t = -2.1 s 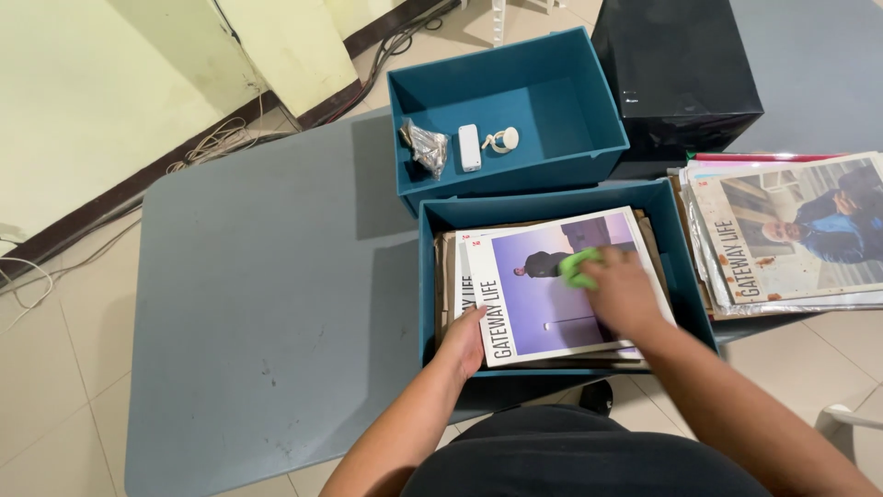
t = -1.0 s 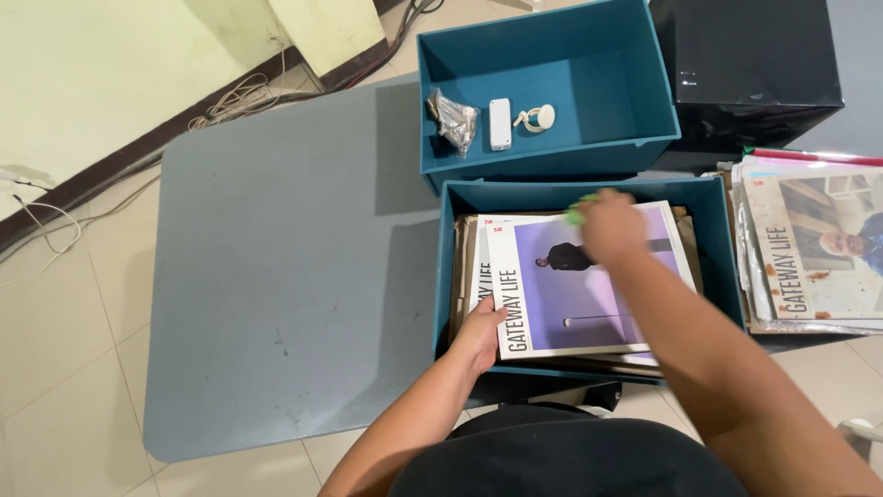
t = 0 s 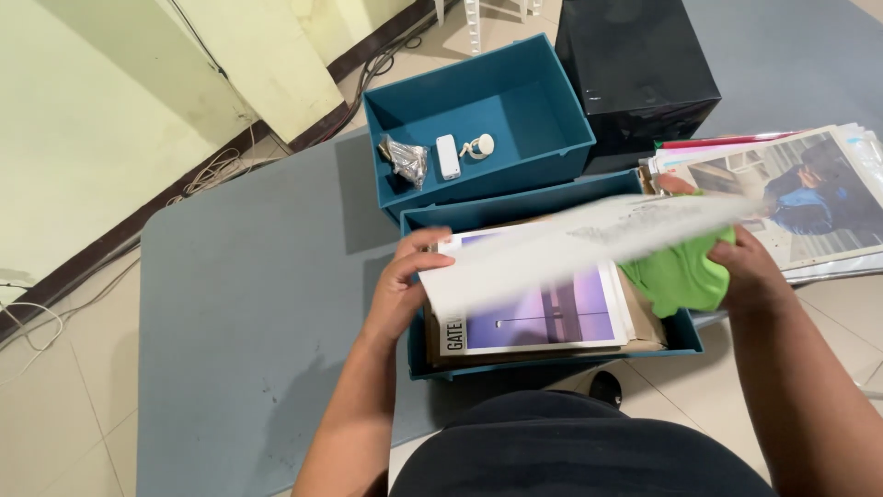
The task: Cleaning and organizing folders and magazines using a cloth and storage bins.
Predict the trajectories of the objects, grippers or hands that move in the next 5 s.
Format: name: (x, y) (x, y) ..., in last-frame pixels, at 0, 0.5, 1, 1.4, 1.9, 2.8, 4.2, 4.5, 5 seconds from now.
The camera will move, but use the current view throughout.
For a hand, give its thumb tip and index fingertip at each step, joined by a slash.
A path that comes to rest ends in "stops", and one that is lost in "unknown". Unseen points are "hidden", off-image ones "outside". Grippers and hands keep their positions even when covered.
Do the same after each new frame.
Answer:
green cloth: (679, 272) (663, 242) (562, 236) (485, 240) (514, 305) outside outside (850, 185) (839, 185)
purple Gateway Life magazine: (579, 251) (527, 277) (531, 276) (531, 281) (540, 269) (782, 188) (762, 207) stops
left hand: (444, 280)/(451, 264) (442, 302)/(449, 298) (450, 301)/(465, 304) (461, 317)/(465, 307) (473, 296)/(479, 287) (715, 168)/(721, 83) (683, 220)/(658, 198) (714, 212)/(696, 178) (716, 211)/(694, 182)
right hand: (707, 241)/(662, 192) (673, 229)/(681, 214) (550, 261)/(546, 237) (483, 263)/(473, 244) (515, 353)/(488, 300) outside outside (852, 210)/(835, 181) (836, 202)/(829, 178)

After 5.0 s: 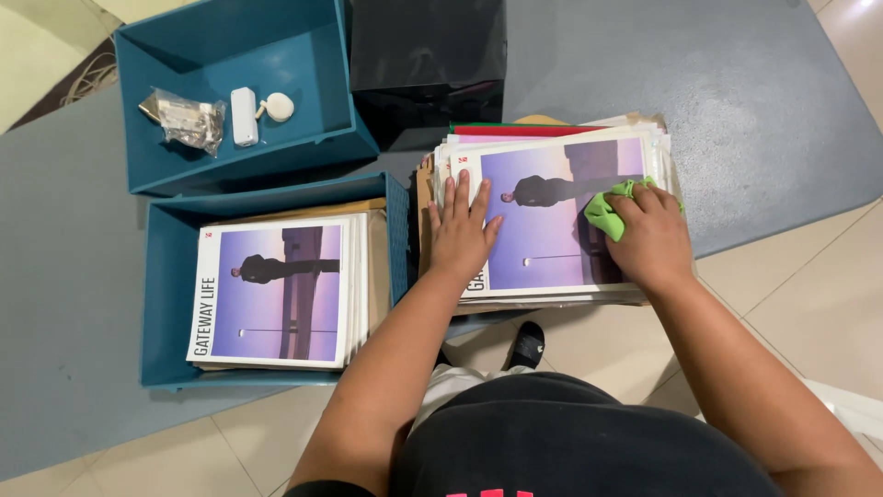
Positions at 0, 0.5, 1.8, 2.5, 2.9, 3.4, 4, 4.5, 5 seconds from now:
green cloth: (617, 207) (615, 206) (278, 258) (367, 233) (378, 264) (413, 285) (271, 294) (257, 268) (244, 295)
purple Gateway Life magazine: (270, 293) (270, 293) (338, 278) (325, 282) (281, 262) (254, 286) (318, 276) (334, 270) (336, 268)
left hand: (501, 219)/(487, 181) (387, 222)/(384, 194) (261, 284)/(260, 278) (262, 292)/(274, 292) (208, 280)/(220, 250) (165, 295)/(171, 241) (223, 273)/(242, 256) (262, 291)/(275, 284) (265, 293)/(276, 285)
right hand: (610, 226)/(609, 197) (611, 212)/(620, 178) (287, 285)/(272, 255) (361, 244)/(375, 216) (359, 263)/(398, 213) (413, 283)/(428, 235) (278, 318)/(267, 291) (269, 293)/(259, 265) (253, 319)/(243, 282)

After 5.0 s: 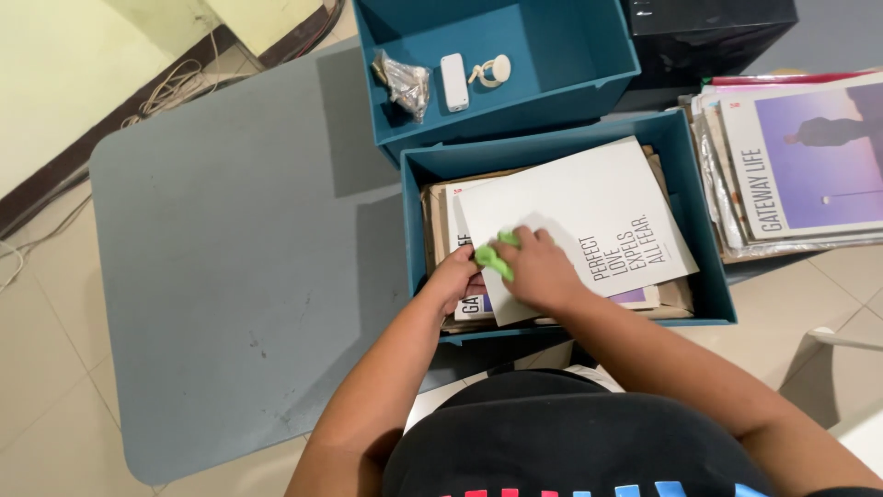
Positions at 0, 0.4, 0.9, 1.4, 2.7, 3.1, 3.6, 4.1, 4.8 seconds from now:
green cloth: (497, 255) (616, 234) (595, 257) outside outside outside outside (638, 209) (574, 206)
purple Gateway Life magazine: (574, 229) (560, 232) (572, 211) (766, 139) (730, 175) (734, 179) (785, 167) (811, 158) (811, 158)
left hand: (487, 261)/(492, 254) (488, 258)/(493, 252) (515, 228)/(515, 209) (515, 199)/(515, 176) (712, 164)/(692, 173) (705, 195)/(679, 173) (777, 173)/(758, 140) (499, 216)/(474, 195) (467, 267)/(443, 246)
right hand: (510, 280)/(493, 241) (620, 264)/(622, 223) (587, 292)/(582, 231) outside outside outside outside (649, 240)/(642, 188) (579, 239)/(577, 196)

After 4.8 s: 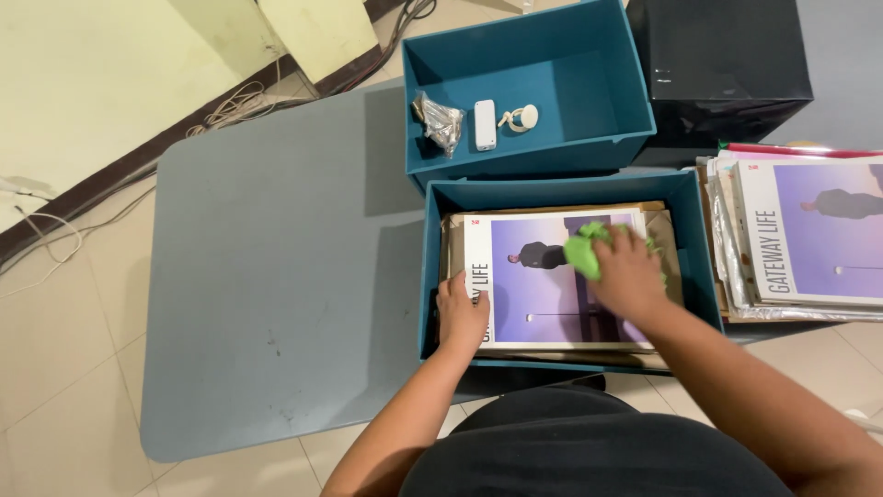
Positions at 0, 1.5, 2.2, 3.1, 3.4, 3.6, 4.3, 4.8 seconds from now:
green cloth: (590, 250) (635, 241) (780, 262) (563, 292) (572, 240) (614, 255) (582, 237) (689, 158)
purple Gateway Life magazine: (555, 280) (582, 279) (592, 258) (567, 280) (567, 281) (571, 282) (625, 251) (631, 225)
left hand: (483, 295)/(463, 272) (513, 279)/(517, 268) (483, 232)/(492, 212) (480, 282)/(487, 278) (481, 282)/(488, 278) (486, 288)/(490, 277) (523, 307)/(529, 241) (550, 234)/(549, 216)
right hand: (592, 282)/(595, 241) (628, 252)/(647, 216) (805, 236)/(764, 209) (560, 302)/(531, 274) (561, 249)/(547, 217) (599, 261)/(569, 232) (596, 269)/(542, 247) (682, 194)/(651, 178)

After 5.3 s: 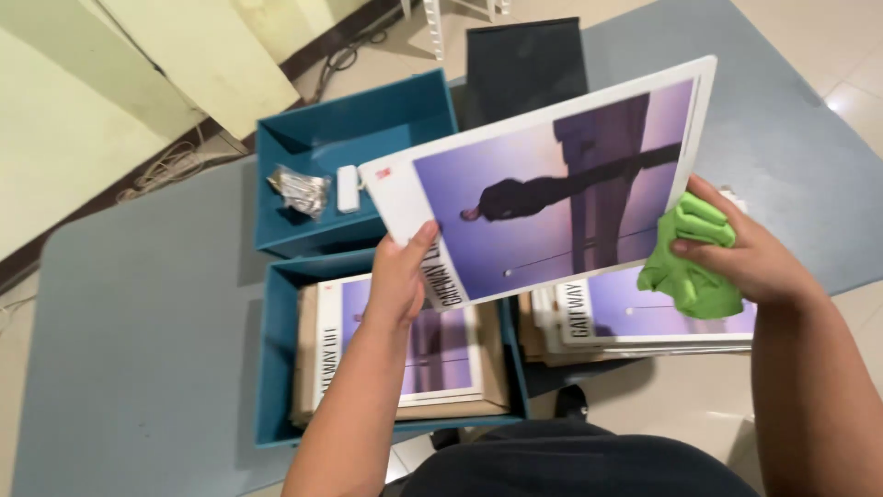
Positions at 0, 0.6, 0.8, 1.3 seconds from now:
green cloth: (694, 258) (803, 323) (779, 322) (760, 306)
purple Gateway Life magazine: (545, 193) (651, 271) (642, 272) (626, 266)
left hand: (431, 226)/(432, 210) (561, 260)/(537, 240) (557, 255)/(524, 239) (544, 260)/(507, 242)
right hand: (680, 247)/(683, 178) (776, 303)/(767, 267) (753, 298)/(751, 264) (732, 286)/(724, 259)

